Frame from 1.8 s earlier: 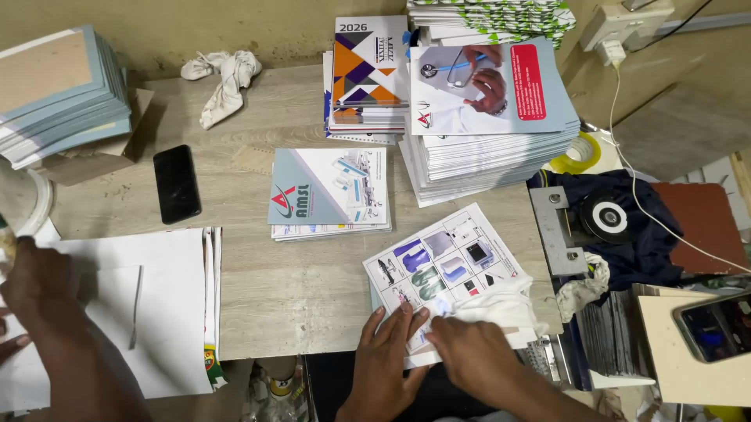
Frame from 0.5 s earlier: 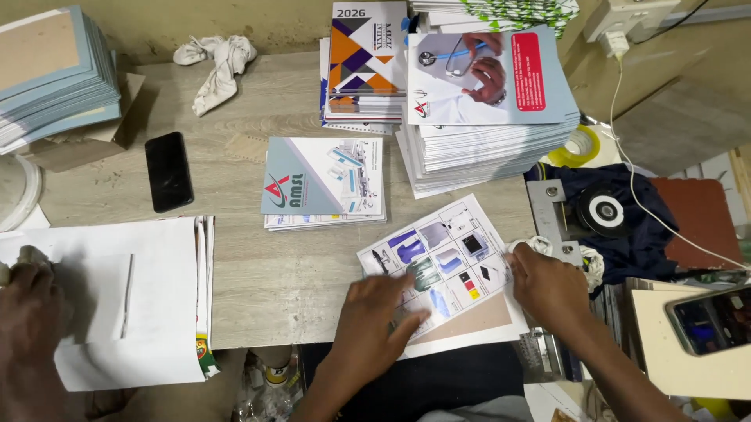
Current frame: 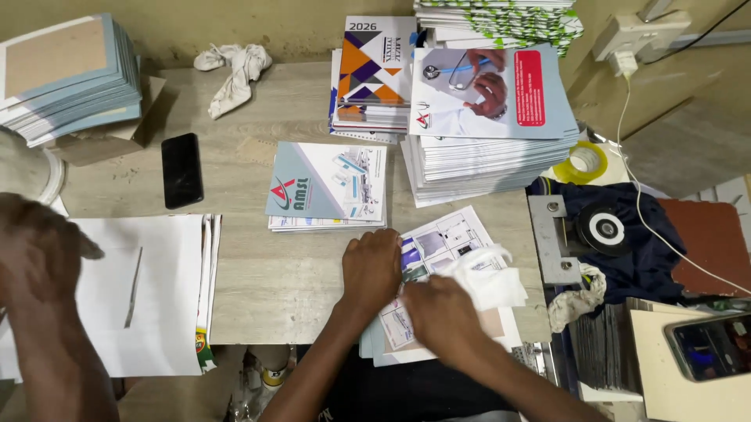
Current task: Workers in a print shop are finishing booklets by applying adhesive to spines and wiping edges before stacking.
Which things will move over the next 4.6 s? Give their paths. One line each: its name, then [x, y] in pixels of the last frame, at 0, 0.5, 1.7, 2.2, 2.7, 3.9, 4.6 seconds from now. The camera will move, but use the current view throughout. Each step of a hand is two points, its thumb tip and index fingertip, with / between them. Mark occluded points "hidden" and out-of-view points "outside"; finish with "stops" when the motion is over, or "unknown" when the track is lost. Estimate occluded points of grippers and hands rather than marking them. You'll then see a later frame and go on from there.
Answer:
white wiping cloth: [487, 281] [530, 316] [478, 271] [438, 283] [421, 288] [472, 306] [454, 335]
booklet cover lined with product sheet: [440, 260] [443, 281] [424, 316] [434, 313] [431, 296] [420, 312] [426, 310]
left hand: [398, 241]/[395, 248] [396, 244]/[393, 248] [492, 362]/[499, 349] [90, 288]/[97, 274] [182, 341]/[211, 334] [357, 255]/[372, 252] [360, 257]/[375, 258]
right hand: [402, 299]/[411, 307] [535, 311]/[547, 337] [429, 270]/[433, 284] [374, 295]/[387, 299] [374, 363]/[385, 369] [405, 293]/[423, 307] [379, 350]/[398, 367]

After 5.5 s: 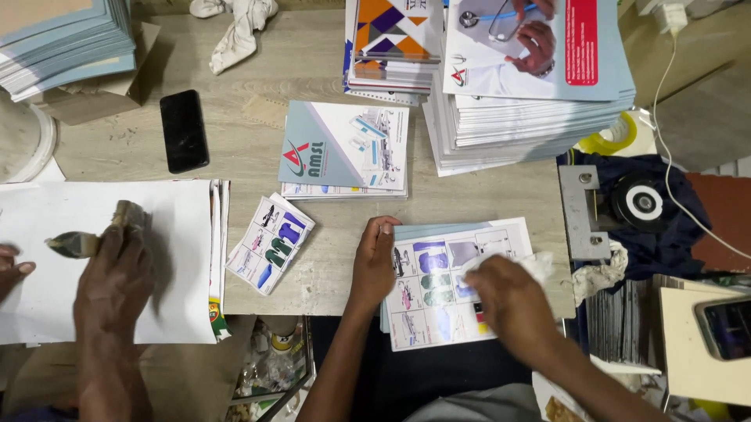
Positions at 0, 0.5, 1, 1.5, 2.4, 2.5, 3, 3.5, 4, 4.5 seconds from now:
white wiping cloth: [526, 270] [525, 298] [464, 324] [491, 292] [539, 238] stops
booklet cover lined with product sheet: [452, 287] [451, 281] [462, 284] [464, 287] [458, 279] [461, 280] [369, 204] [344, 142] stops
printed product sheet: [270, 244] [270, 244] [270, 244] [270, 244] [270, 244] [270, 244] [270, 244] [280, 240] [373, 370] [433, 388]
left hand: [385, 224]/[401, 228] [385, 223]/[400, 228] [385, 222]/[402, 229] [395, 234]/[388, 217] [399, 338]/[382, 307] [402, 339]/[391, 313] [270, 267]/[279, 244] [265, 205]/[268, 204] [343, 332]/[352, 332] [429, 352]/[432, 352]
right hand: [463, 291]/[460, 284] [439, 314]/[441, 320] [397, 355]/[394, 362] [512, 222]/[517, 225] [522, 257]/[529, 245] [522, 261]/[530, 246] [441, 212]/[432, 204] [437, 199]/[432, 185] [455, 319]/[445, 303] [462, 377]/[456, 369]

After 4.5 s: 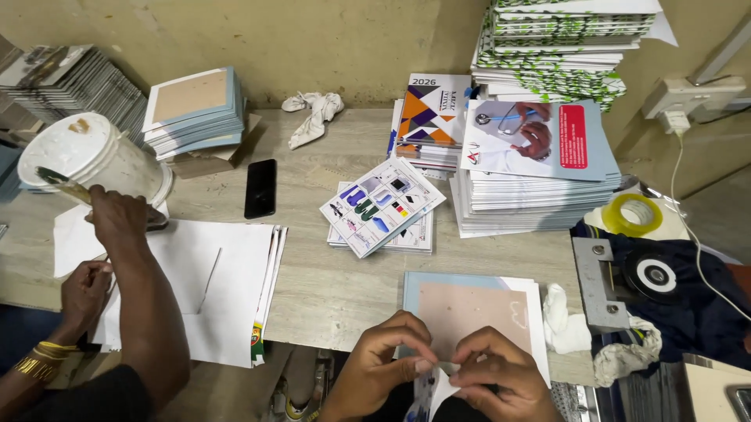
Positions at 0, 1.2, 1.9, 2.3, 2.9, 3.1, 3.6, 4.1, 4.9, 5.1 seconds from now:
printed product sheet: [432, 393] [474, 330] stops
left hand: [430, 358]/[433, 361] [415, 277]/[411, 290] [414, 282]/[406, 290] [414, 275]/[407, 291] stops
right hand: [458, 388]/[453, 380] [533, 292]/[533, 300] [536, 292]/[539, 311] [537, 293]/[541, 314] [535, 289]/[541, 309] [535, 288]/[544, 309] [534, 296]/[536, 312] [529, 293]/[534, 295] [530, 290]/[534, 285] [532, 290]/[536, 286]

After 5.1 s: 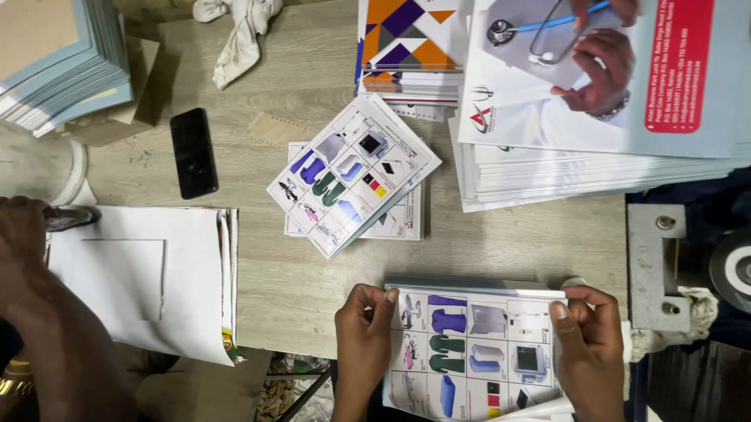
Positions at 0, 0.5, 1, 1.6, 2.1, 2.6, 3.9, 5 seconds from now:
white wiping cloth: [575, 284] [575, 284] [575, 284] [575, 284] [588, 302] [572, 240] [564, 228] [417, 340]
printed product sheet: [474, 354] [476, 356] [486, 363] [479, 366] [470, 377] [464, 375] [470, 355] [470, 342]
blue-edged AMSL cover board: hidden hidden [487, 368] [480, 370] [470, 380] [463, 378] [469, 358] [469, 345]
left hand: [393, 292]/[391, 310] [387, 292]/[378, 285] [521, 364]/[491, 308] [426, 370]/[375, 316] [401, 370]/[372, 315] [389, 366]/[374, 308] outside/[555, 365] outside
right hand: [560, 308]/[565, 295] [561, 308]/[566, 295] [533, 399]/[567, 332] [564, 415]/[572, 367] [561, 366]/[563, 382] [505, 295]/[515, 319] [565, 291]/[579, 288] [389, 378]/[416, 373]

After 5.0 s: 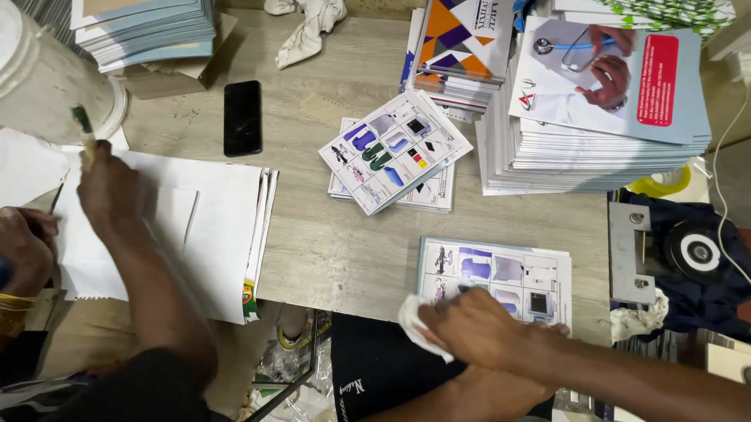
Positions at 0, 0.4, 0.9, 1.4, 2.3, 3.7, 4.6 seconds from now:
white wiping cloth: [418, 322] [433, 270] [548, 267] [446, 232] [555, 320] [407, 301] [594, 260]
printed product sheet: [495, 287] [496, 297] [494, 300] [490, 305] [499, 300] [490, 295] [501, 303]
blue-edged AMSL cover board: [495, 287] [496, 297] [494, 300] [490, 305] [500, 300] [490, 295] [502, 304]
left hand: [552, 366]/[575, 356] [545, 369]/[559, 332] [454, 232]/[455, 219] [426, 225]/[444, 243] [478, 264]/[448, 222] [534, 374]/[553, 348] [433, 241]/[445, 239]
right hand: [424, 314]/[447, 312] [439, 280]/[457, 289] [532, 267]/[550, 296] [441, 232]/[461, 248] [553, 316]/[559, 335] [420, 287]/[436, 290] [582, 287]/[579, 277]

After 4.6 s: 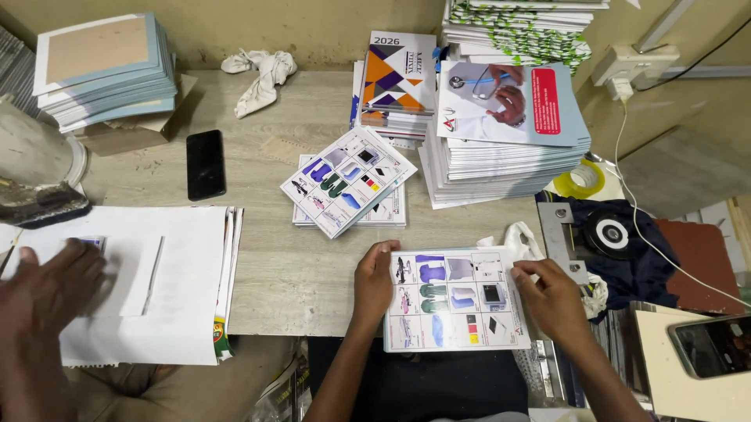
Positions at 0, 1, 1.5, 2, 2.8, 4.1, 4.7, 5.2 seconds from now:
blue-edged AMSL cover board: [455, 299] [340, 179] [347, 176] [355, 163] [342, 173] [349, 171] [347, 174] [347, 168]
stack of AMSL booklet covers: [350, 198] [350, 198] [352, 201] [355, 187] [341, 167] [349, 173] stops
left hand: [388, 250]/[398, 249] [326, 231]/[297, 196] [317, 168]/[291, 177] [332, 158]/[325, 169] [307, 177]/[281, 145] [329, 133]/[299, 145] [339, 134]/[310, 128] [305, 230]/[258, 216]
right hand: [520, 274]/[517, 266] [385, 168]/[392, 156] [374, 172]/[402, 162] [373, 157]/[406, 155] [386, 177]/[396, 141] [354, 174]/[377, 171] [370, 183]/[396, 178] [526, 256]/[518, 263]

